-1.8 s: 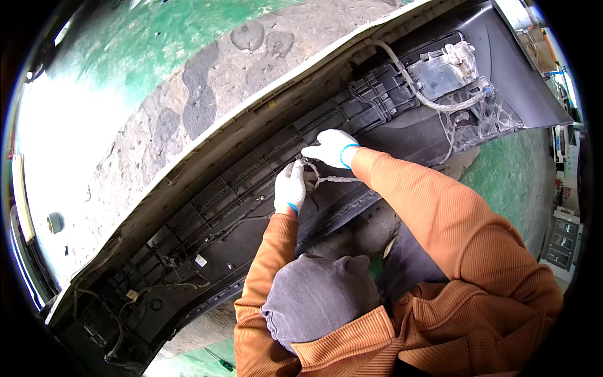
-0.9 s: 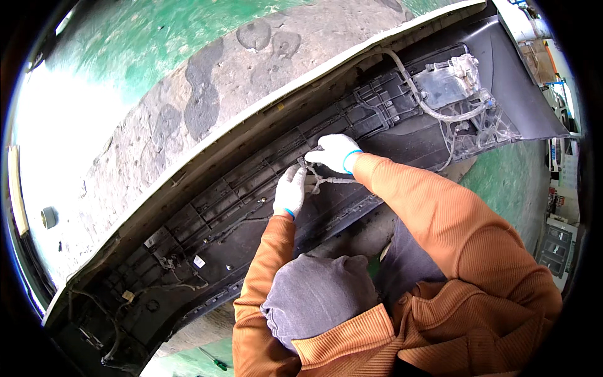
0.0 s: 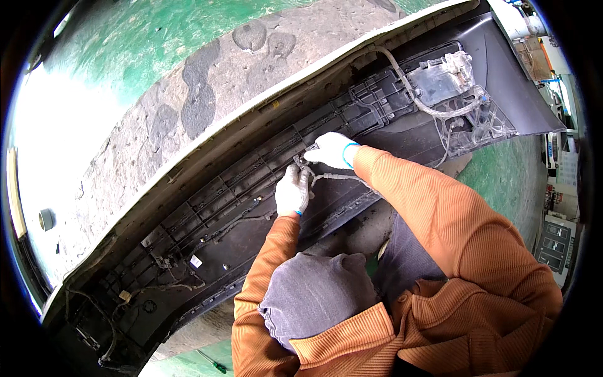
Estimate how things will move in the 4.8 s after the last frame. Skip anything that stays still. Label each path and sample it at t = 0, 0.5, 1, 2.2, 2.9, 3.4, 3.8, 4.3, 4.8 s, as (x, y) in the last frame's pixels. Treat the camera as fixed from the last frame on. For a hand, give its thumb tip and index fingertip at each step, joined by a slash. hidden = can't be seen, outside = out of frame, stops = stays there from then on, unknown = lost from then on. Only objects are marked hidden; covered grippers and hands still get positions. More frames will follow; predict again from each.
left hand: (305, 172)/(303, 170) (303, 172)/(301, 169) (303, 170)/(299, 166) (300, 164)/(303, 165) (299, 165)/(303, 165) (299, 166)/(306, 168) (297, 166)/(303, 167) (298, 155)/(301, 169) (283, 153)/(298, 169)
right hand: (306, 158)/(316, 155) (303, 159)/(318, 152) (305, 159)/(317, 148) (308, 160)/(321, 151) (309, 158)/(319, 146) (307, 162)/(319, 151) (306, 162)/(316, 150) (318, 146)/(313, 147) (302, 155)/(302, 170)

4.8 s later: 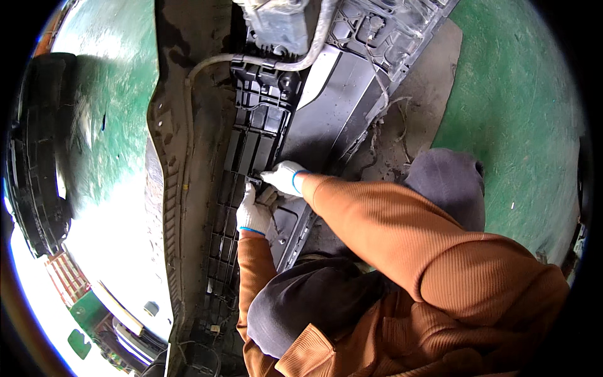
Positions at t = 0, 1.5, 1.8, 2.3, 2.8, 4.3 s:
small black connector module with grey cable: (255, 180) (261, 172) (262, 169) (260, 169) (264, 169) (261, 178)
left hand: (245, 184)/(268, 184) (257, 178)/(267, 178) (258, 175)/(266, 174) (256, 175)/(263, 172) (258, 174)/(266, 173) (256, 183)/(268, 185)
right hand: (260, 175)/(276, 179) (262, 177)/(265, 175) (265, 176)/(268, 172) (260, 174)/(264, 174) (263, 172)/(268, 169) (259, 183)/(271, 187)

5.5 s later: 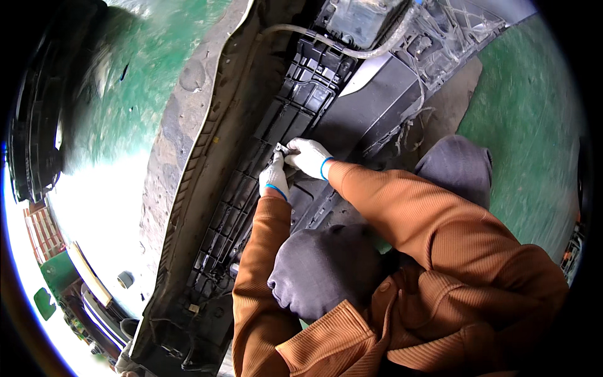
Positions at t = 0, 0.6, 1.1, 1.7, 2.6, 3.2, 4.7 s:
small black connector module with grey cable: (282, 150) (280, 153) (287, 153) (288, 156) (291, 153) (292, 154) (301, 191)
left hand: (278, 152)/(288, 159) (267, 159)/(291, 156) (274, 156)/(297, 154) (279, 164)/(290, 158) (293, 161)/(294, 156) (293, 163)/(288, 160) (304, 197)/(300, 186)
right hand: (288, 160)/(286, 151) (285, 148)/(293, 154) (289, 152)/(296, 150) (291, 151)/(297, 150) (293, 153)/(304, 146) (295, 156)/(300, 145) (312, 191)/(315, 185)

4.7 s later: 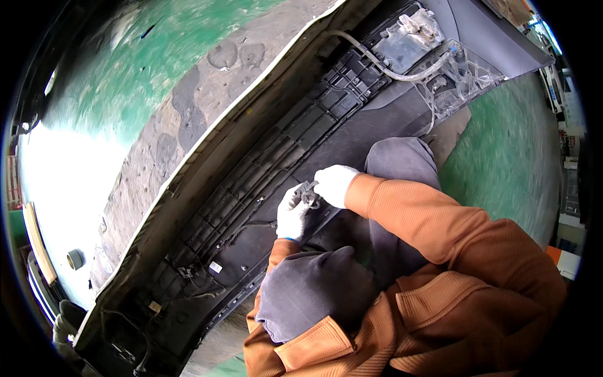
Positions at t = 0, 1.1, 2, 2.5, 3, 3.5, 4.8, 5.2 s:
small black connector module with grey cable: (308, 191) (302, 150) (293, 158) (293, 156) (295, 154) (295, 152) (298, 160) (299, 157)
left hand: (310, 197)/(307, 186) (298, 162)/(299, 167) (290, 165)/(287, 168) (284, 154)/(296, 165) (288, 155)/(296, 165) (287, 154)/(297, 161) (293, 167)/(301, 173) (287, 158)/(300, 164)
right hand: (321, 192)/(322, 188) (309, 148)/(314, 146) (299, 154)/(308, 145) (296, 149)/(305, 153) (295, 142)/(308, 149) (293, 142)/(313, 152) (302, 152)/(312, 146) (302, 150)/(311, 145)

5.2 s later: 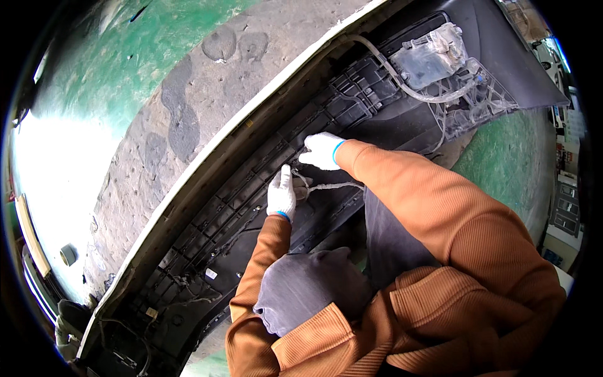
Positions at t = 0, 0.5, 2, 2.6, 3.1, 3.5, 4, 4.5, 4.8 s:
left hand: (285, 165)/(297, 171) (287, 163)/(299, 169) (288, 163)/(298, 173) (301, 172)/(300, 163) (305, 171)/(308, 167) (305, 171)/(309, 170) (305, 172)/(308, 171) (303, 174)/(306, 168) (291, 170)/(298, 164)
right hand: (301, 158)/(311, 151) (307, 154)/(307, 146) (304, 155)/(303, 148) (300, 162)/(300, 147) (304, 164)/(299, 146) (307, 161)/(306, 152) stops

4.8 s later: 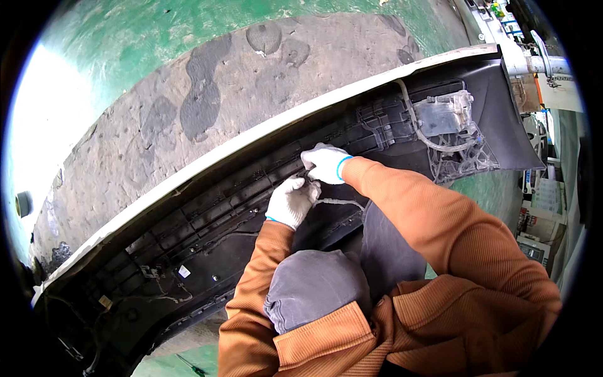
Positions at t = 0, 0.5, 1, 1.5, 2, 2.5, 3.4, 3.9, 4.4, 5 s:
left hand: (299, 179)/(306, 175) (297, 172)/(310, 167) (291, 169)/(302, 174) (296, 169)/(309, 174) (311, 186)/(311, 179) (296, 171)/(305, 175) stops

